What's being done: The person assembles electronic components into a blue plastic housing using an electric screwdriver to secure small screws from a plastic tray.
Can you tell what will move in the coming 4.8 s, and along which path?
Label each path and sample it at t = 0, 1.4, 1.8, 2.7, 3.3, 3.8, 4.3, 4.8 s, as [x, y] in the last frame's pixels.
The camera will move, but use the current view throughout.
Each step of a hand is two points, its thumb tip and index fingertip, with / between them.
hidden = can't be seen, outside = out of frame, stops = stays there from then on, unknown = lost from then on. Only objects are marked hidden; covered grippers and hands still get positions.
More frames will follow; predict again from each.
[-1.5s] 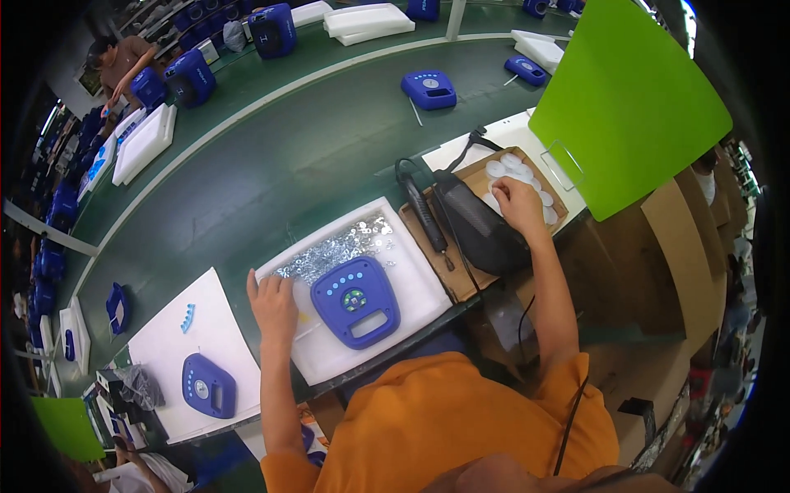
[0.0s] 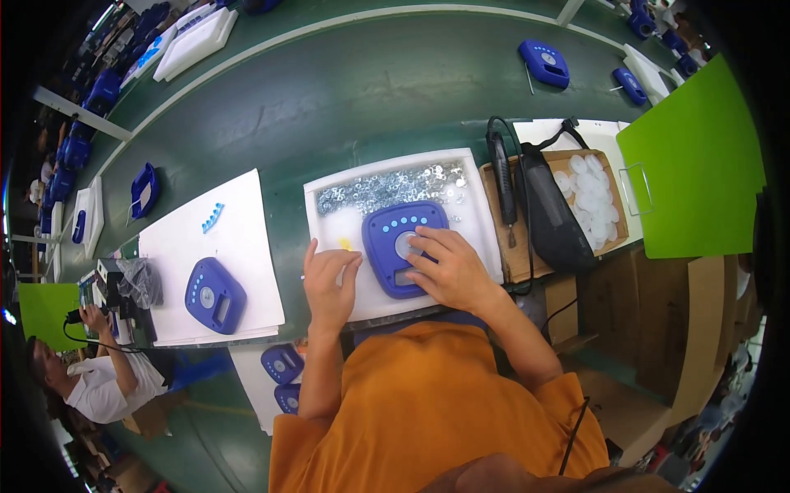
black electric screwdriver: [502, 180] [502, 180] [502, 180] [502, 180] [502, 180] [502, 180] [503, 176] [578, 184]
left hand: [355, 259]/[356, 257] [374, 253]/[378, 250] [400, 249]/[406, 244] [401, 262]/[402, 243] [403, 271]/[402, 250] [401, 271]/[402, 255] [404, 265]/[403, 252] [405, 265]/[404, 252]
right hand: [414, 270]/[413, 256] [425, 256]/[419, 246] [441, 250]/[440, 245] [416, 290]/[416, 269] [412, 290]/[416, 263] [434, 263]/[439, 243] [493, 187]/[512, 170] [559, 191]/[565, 163]

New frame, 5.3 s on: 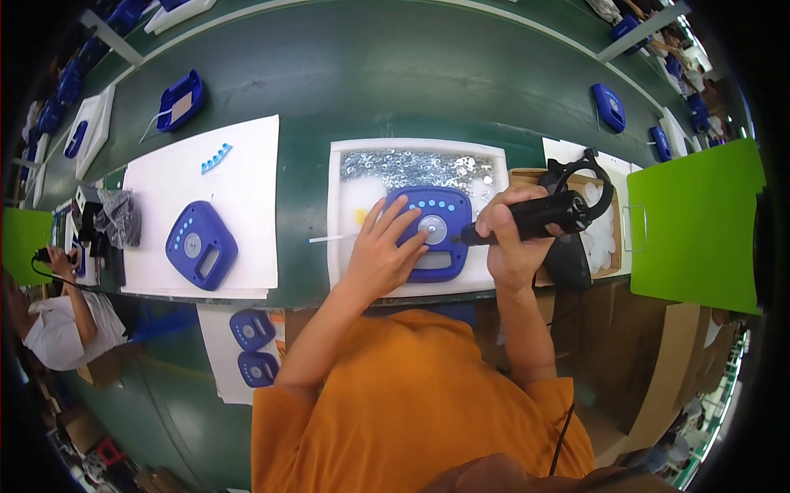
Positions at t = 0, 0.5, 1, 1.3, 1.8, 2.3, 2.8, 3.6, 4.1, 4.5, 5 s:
blue plastic housing: [430, 233] [430, 233] [430, 233] [430, 233] [430, 233] [430, 233] [434, 231] [427, 60] stops
blue plastic housing: [181, 101] [181, 101] [181, 101] [181, 101] [181, 101] [181, 101] [181, 101] [181, 101] [230, 76] [347, 143] [439, 245]
black electric screwdriver: [528, 219] [487, 215] [480, 207] [475, 206] [564, 185] [524, 193] [528, 200] stops
translucent white plastic disc: [432, 229] [432, 229] [432, 229] [432, 229] [432, 229] [432, 229] [437, 226] [428, 51] stops
left hand: [421, 249]/[424, 235] [425, 248]/[427, 235] [425, 249]/[425, 235] [422, 248]/[424, 233] [414, 247]/[422, 234] [413, 251]/[419, 237] [412, 280]/[408, 266] [258, 94]/[241, 73] [220, 93]/[221, 88] [283, 115]/[285, 110] [353, 174]/[364, 174]
right hand: [487, 211]/[511, 193] [438, 216]/[462, 199] [427, 220]/[450, 202] [424, 223]/[445, 199] [571, 177]/[560, 158] [523, 185]/[534, 180] [481, 217]/[485, 212] [464, 221]/[465, 218] [458, 217]/[459, 215] [455, 222]/[471, 197] [449, 230]/[458, 194]

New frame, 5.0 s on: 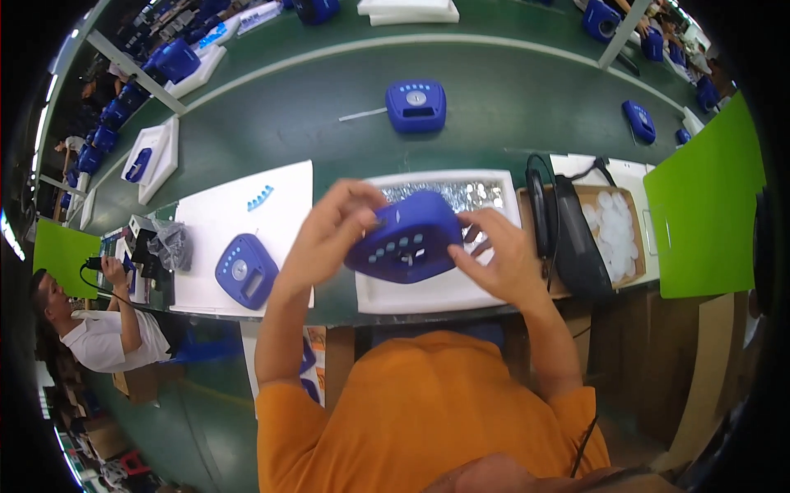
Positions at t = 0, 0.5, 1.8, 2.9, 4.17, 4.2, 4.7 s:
blue plastic housing: [405, 239] [448, 251] stops
translucent white plastic disc: hidden hidden [587, 214] [452, 250] stops
left hand: [364, 204]/[377, 204] [375, 236]/[376, 237] [395, 213]/[395, 211] [391, 249]/[390, 245] [382, 250]/[383, 246] stops
right hand: [454, 247]/[459, 215] [481, 253]/[485, 252] [588, 221]/[589, 210] [459, 264]/[453, 215] [503, 211]/[502, 205] [502, 211]/[501, 205] [502, 202]/[506, 201]

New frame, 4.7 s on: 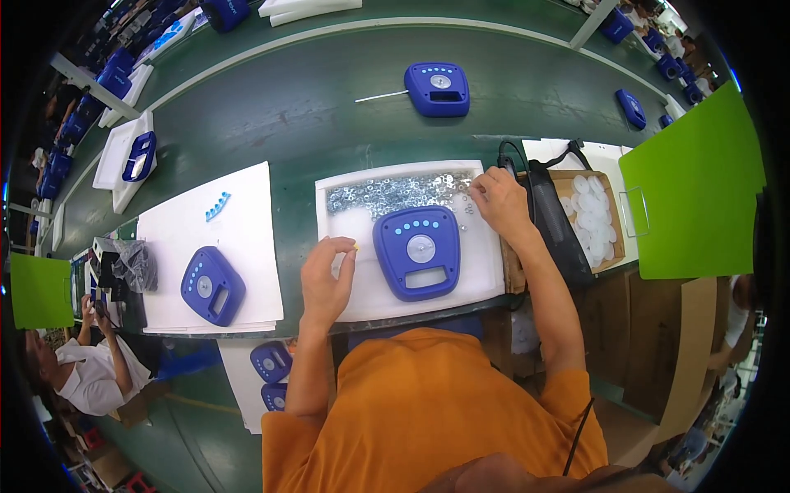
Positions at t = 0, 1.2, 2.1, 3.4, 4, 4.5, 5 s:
left hand: [349, 253]/[350, 249] [369, 254]/[370, 249] [415, 260]/[420, 251] [413, 274]/[413, 247] [413, 274]/[413, 248] stops
right hand: [473, 190]/[478, 190] [432, 250]/[433, 248] [451, 258]/[453, 252] [419, 288]/[422, 267] [422, 285]/[423, 265] [455, 255]/[458, 238] [511, 201]/[528, 187]

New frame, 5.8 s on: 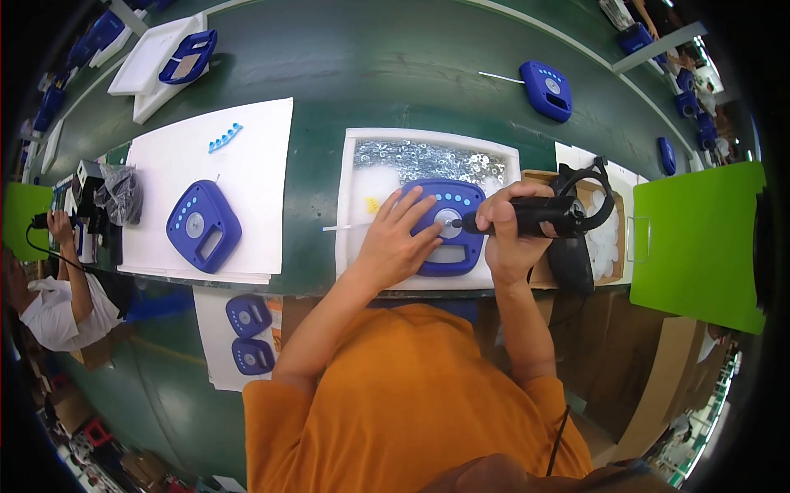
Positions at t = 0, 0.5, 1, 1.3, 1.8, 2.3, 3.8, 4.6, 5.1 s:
blue plastic housing: [444, 226] [444, 226] [444, 226] [444, 226] [444, 226] [444, 226] [456, 228] [473, 44] [533, 47]
blue plastic housing: [189, 58] [189, 58] [189, 58] [189, 58] [189, 58] [189, 58] [189, 58] [189, 58] [255, 31]
black electric screwdriver: [525, 218] [502, 214] [499, 204] [498, 207] [500, 205] [503, 205] [533, 197] [542, 201] [542, 201]
translucent white plastic disc: [447, 223] [447, 223] [447, 223] [447, 223] [447, 223] [447, 223] [461, 226] [477, 35] [537, 40]
left hand: [435, 242]/[440, 227] [439, 242]/[441, 226] [439, 242]/[441, 227] [438, 241]/[440, 226] [435, 241]/[439, 226] [435, 240]/[439, 225] [430, 275]/[425, 260] [394, 71]/[394, 47] [250, 68]/[248, 65]
right hand: [495, 206]/[518, 189] [461, 220]/[484, 193] [455, 213]/[473, 189] [449, 210]/[473, 191] [450, 210]/[474, 191] [451, 211]/[475, 187] [529, 186]/[543, 187] [471, 235]/[472, 233] [464, 234]/[465, 232]

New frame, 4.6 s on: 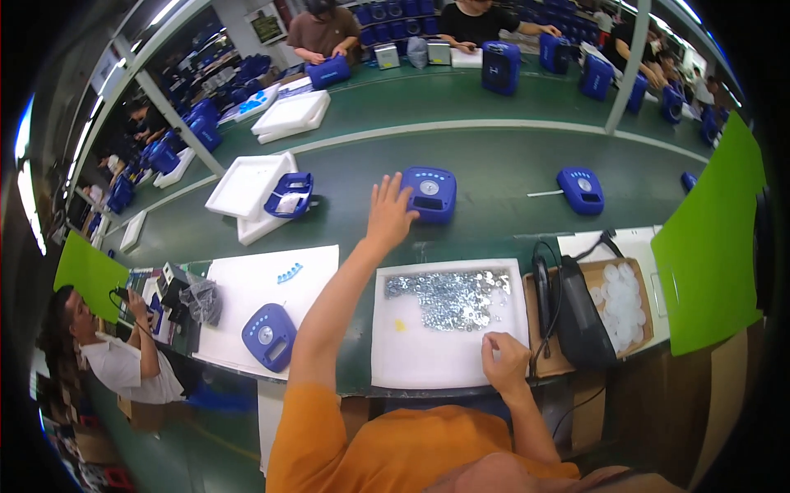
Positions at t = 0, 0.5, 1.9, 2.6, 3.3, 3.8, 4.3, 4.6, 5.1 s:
blue plastic housing: [428, 195] [456, 188] stops
blue plastic housing: [289, 196] [296, 196] [443, 312] [454, 336] stops
translucent white plastic disc: [428, 187] [456, 182] stops
translucent white plastic disc: hidden hidden hidden hidden hidden [598, 294] [483, 323] [455, 333] [456, 334]
left hand: [409, 214]/[405, 194] [304, 217]/[302, 214] [373, 290]/[396, 300] [392, 302]/[392, 295] [399, 292]/[399, 290] [397, 303]/[397, 301] [412, 322]/[411, 320] [407, 328]/[408, 326] [407, 328]/[407, 326]
right hand: [486, 339]/[487, 338] [481, 340]/[482, 338] [480, 323]/[488, 310] [489, 333]/[502, 333] [585, 280]/[584, 276] [600, 297]/[598, 285] [491, 329]/[489, 321] [458, 352]/[455, 341] [506, 293]/[508, 290]

